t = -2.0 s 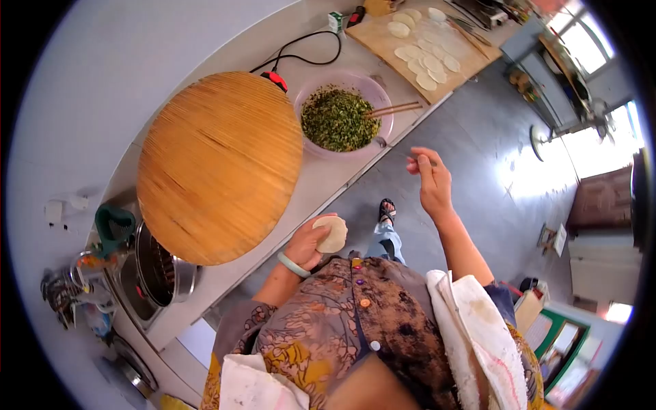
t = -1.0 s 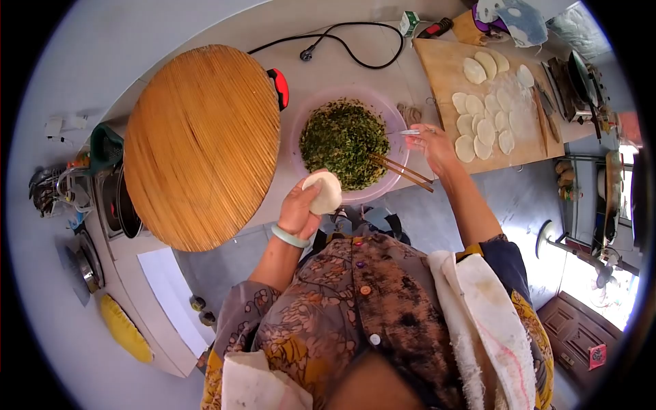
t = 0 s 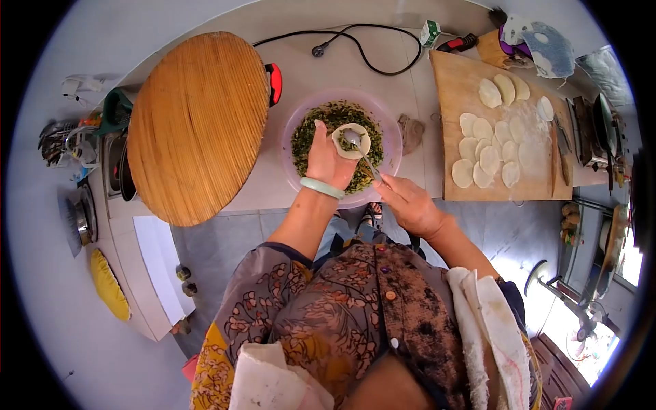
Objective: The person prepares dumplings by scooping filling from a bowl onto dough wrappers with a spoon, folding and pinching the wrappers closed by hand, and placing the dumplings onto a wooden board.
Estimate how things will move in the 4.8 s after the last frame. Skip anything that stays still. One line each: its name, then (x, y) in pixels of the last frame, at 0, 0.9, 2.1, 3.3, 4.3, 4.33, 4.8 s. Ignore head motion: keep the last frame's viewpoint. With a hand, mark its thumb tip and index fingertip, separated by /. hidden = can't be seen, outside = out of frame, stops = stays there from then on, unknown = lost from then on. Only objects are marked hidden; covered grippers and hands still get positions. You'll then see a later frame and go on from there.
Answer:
white dumpling wrapper: (351, 141) (336, 153) (322, 157) (341, 144) (344, 154) stops
metal spoon: (365, 157) (357, 158) (379, 139) (380, 142) (370, 152) stops
left hand: (318, 122)/(353, 122) (299, 136)/(337, 135) (292, 143)/(322, 140) (308, 124)/(348, 125) (311, 133)/(348, 135) stops
right hand: (392, 198)/(378, 185) (405, 157)/(393, 157) (406, 142)/(400, 141) (431, 152)/(418, 148) (410, 152)/(398, 152) stops

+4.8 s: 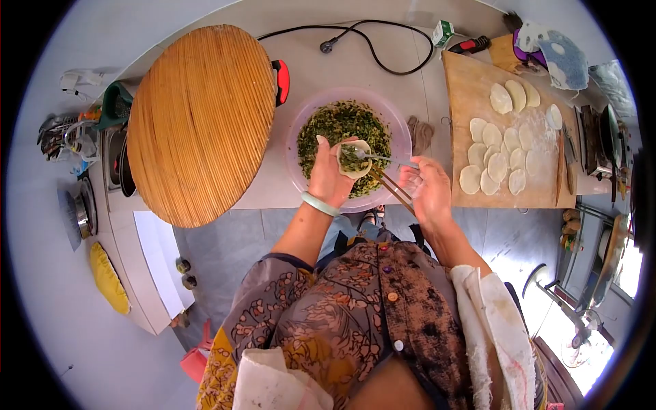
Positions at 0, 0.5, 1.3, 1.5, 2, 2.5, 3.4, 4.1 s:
white dumpling wrapper: (354, 159) (352, 162) (344, 161) (343, 162) (341, 161) (341, 159) (328, 157) (333, 158)
metal spoon: (384, 159) (383, 163) (384, 169) (380, 170) (377, 177) (374, 176) (371, 169) (366, 167)
left hand: (319, 137)/(358, 138) (317, 140)/(356, 140) (307, 143)/(348, 142) (309, 144)/(348, 143) (305, 145)/(344, 142) (304, 144)/(344, 140) (297, 146)/(328, 137) (301, 147)/(333, 139)
right hand: (424, 163)/(414, 159) (422, 165)/(413, 162) (422, 168)/(412, 167) (419, 171)/(409, 168) (408, 179)/(395, 176) (403, 183)/(393, 177) (403, 191)/(398, 181) (395, 191)/(388, 181)

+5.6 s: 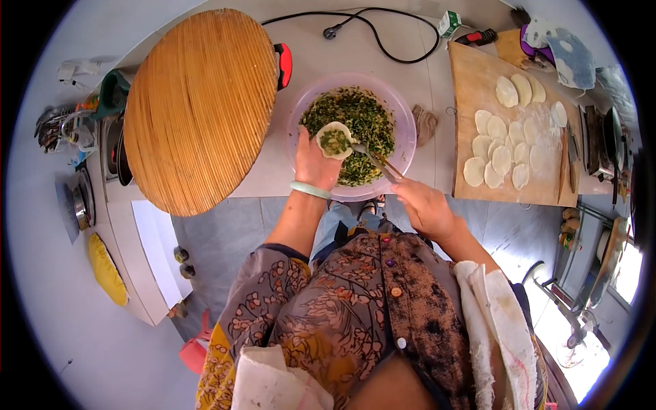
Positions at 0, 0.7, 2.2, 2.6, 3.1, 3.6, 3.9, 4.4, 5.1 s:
white dumpling wrapper: (334, 140) (335, 138) (332, 149) (332, 152) (339, 156) (371, 163) (371, 165) (360, 167) (360, 161)
metal spoon: (376, 162) (376, 158) (388, 146) (387, 149) (395, 146) (417, 152) stops
left hand: (302, 127)/(336, 119) (304, 123)/(334, 114) (299, 131)/(337, 129) (299, 133)/(336, 132) (305, 132)/(347, 135) (338, 133)/(382, 140) (366, 162)/(383, 150) (368, 172)/(373, 155) (355, 162)/(363, 148)
right hand: (400, 198)/(396, 186) (402, 191)/(395, 179) (434, 138)/(422, 139) (429, 143)/(418, 142) (410, 150)/(410, 142) (384, 196)/(381, 188) (383, 186)/(387, 181) (378, 168)/(384, 164) (383, 171)/(386, 162)

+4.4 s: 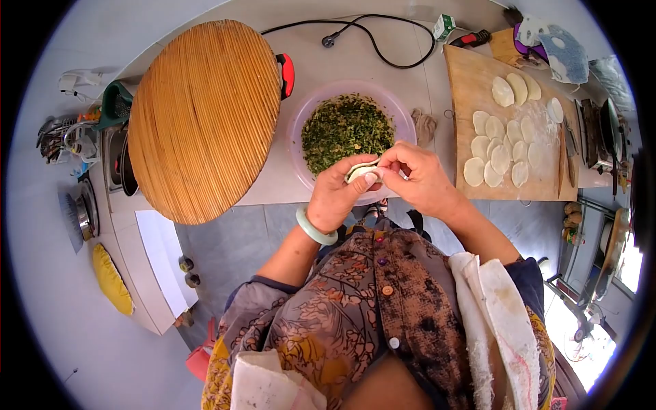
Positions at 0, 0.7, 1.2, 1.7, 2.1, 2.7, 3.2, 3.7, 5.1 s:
white dumpling wrapper: (364, 172) (363, 166) (364, 169) (362, 168) (364, 173) (365, 178) (363, 181) (360, 189) (352, 191)
left hand: (371, 176)/(376, 160) (359, 168)/(366, 154) (362, 171)/(369, 157) (358, 170)/(365, 156) (371, 180)/(372, 160) (375, 187)/(374, 163) (374, 191)/(363, 155) (371, 198)/(366, 159) (363, 202)/(357, 155)
right hand: (381, 172)/(387, 168) (386, 175)/(388, 166) (387, 177)/(387, 171) (386, 179)/(382, 164) (386, 174)/(388, 172) (385, 177)/(384, 168) (386, 182)/(384, 166) (381, 193)/(373, 181) (365, 190)/(362, 186)

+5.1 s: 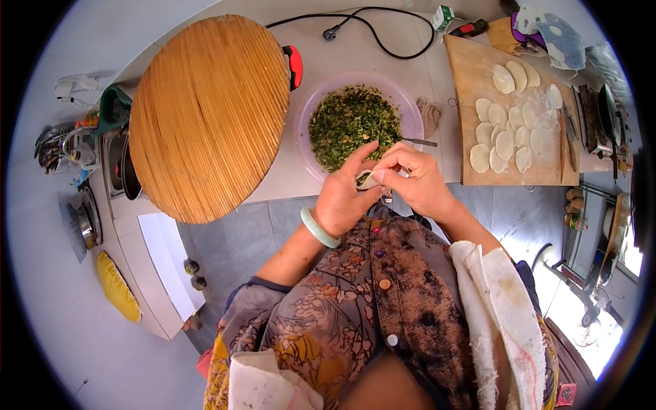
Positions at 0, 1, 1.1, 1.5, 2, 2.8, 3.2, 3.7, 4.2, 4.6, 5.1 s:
white dumpling wrapper: (368, 178) (367, 177) (370, 174) (385, 153) (396, 153) (395, 156) (392, 156) (386, 167) (391, 168) (411, 157) (489, 166)
left hand: (379, 189)/(371, 142) (374, 187)/(362, 139) (375, 184)/(361, 136) (377, 175)/(366, 121) (373, 166)/(376, 148) (370, 159)/(366, 134) (368, 160)/(367, 139) (367, 164)/(370, 155) (371, 175)/(374, 147) (399, 157)/(411, 155) (490, 163)/(484, 152)
right hand: (382, 176)/(378, 172) (377, 179)/(369, 159) (381, 180)/(375, 143) (382, 171)/(376, 136) (393, 170)/(388, 136) (390, 174)/(387, 138) (388, 174)/(386, 136) (381, 182)/(379, 145) (386, 183)/(388, 152) (413, 176)/(416, 143) (557, 116)/(554, 115)

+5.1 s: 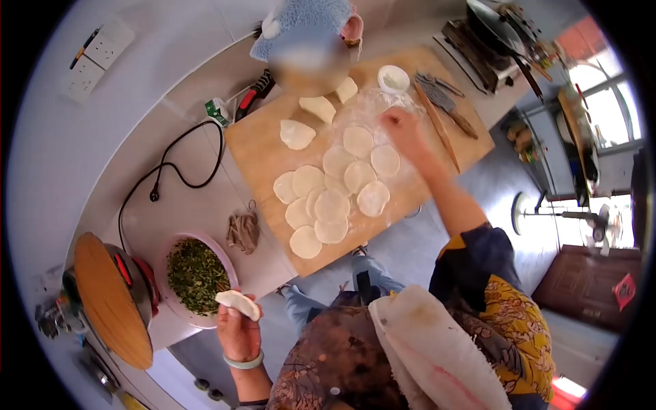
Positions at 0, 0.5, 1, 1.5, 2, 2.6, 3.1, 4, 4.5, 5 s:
white dumpling wrapper: (238, 303) (302, 231) (344, 230) (415, 227) (430, 221) (402, 254) (386, 264) (379, 255) (376, 252) (373, 253)
left hand: (229, 306)/(235, 288) (313, 239)/(303, 218) (352, 245)/(343, 215) (418, 238)/(416, 215) (433, 236)/(431, 217) (395, 263)/(398, 240) (383, 274)/(386, 249) (380, 263)/(382, 237) (375, 256)/(378, 231) (369, 255)/(371, 237)
right hand: (381, 118)/(381, 118) (386, 85)/(387, 84) (404, 82)/(401, 74) (430, 154)/(434, 151) (439, 195)/(434, 198) (398, 243)/(401, 236) (384, 253)/(390, 247) (381, 244)/(393, 241) (386, 245)/(396, 242) (387, 252)/(397, 250)

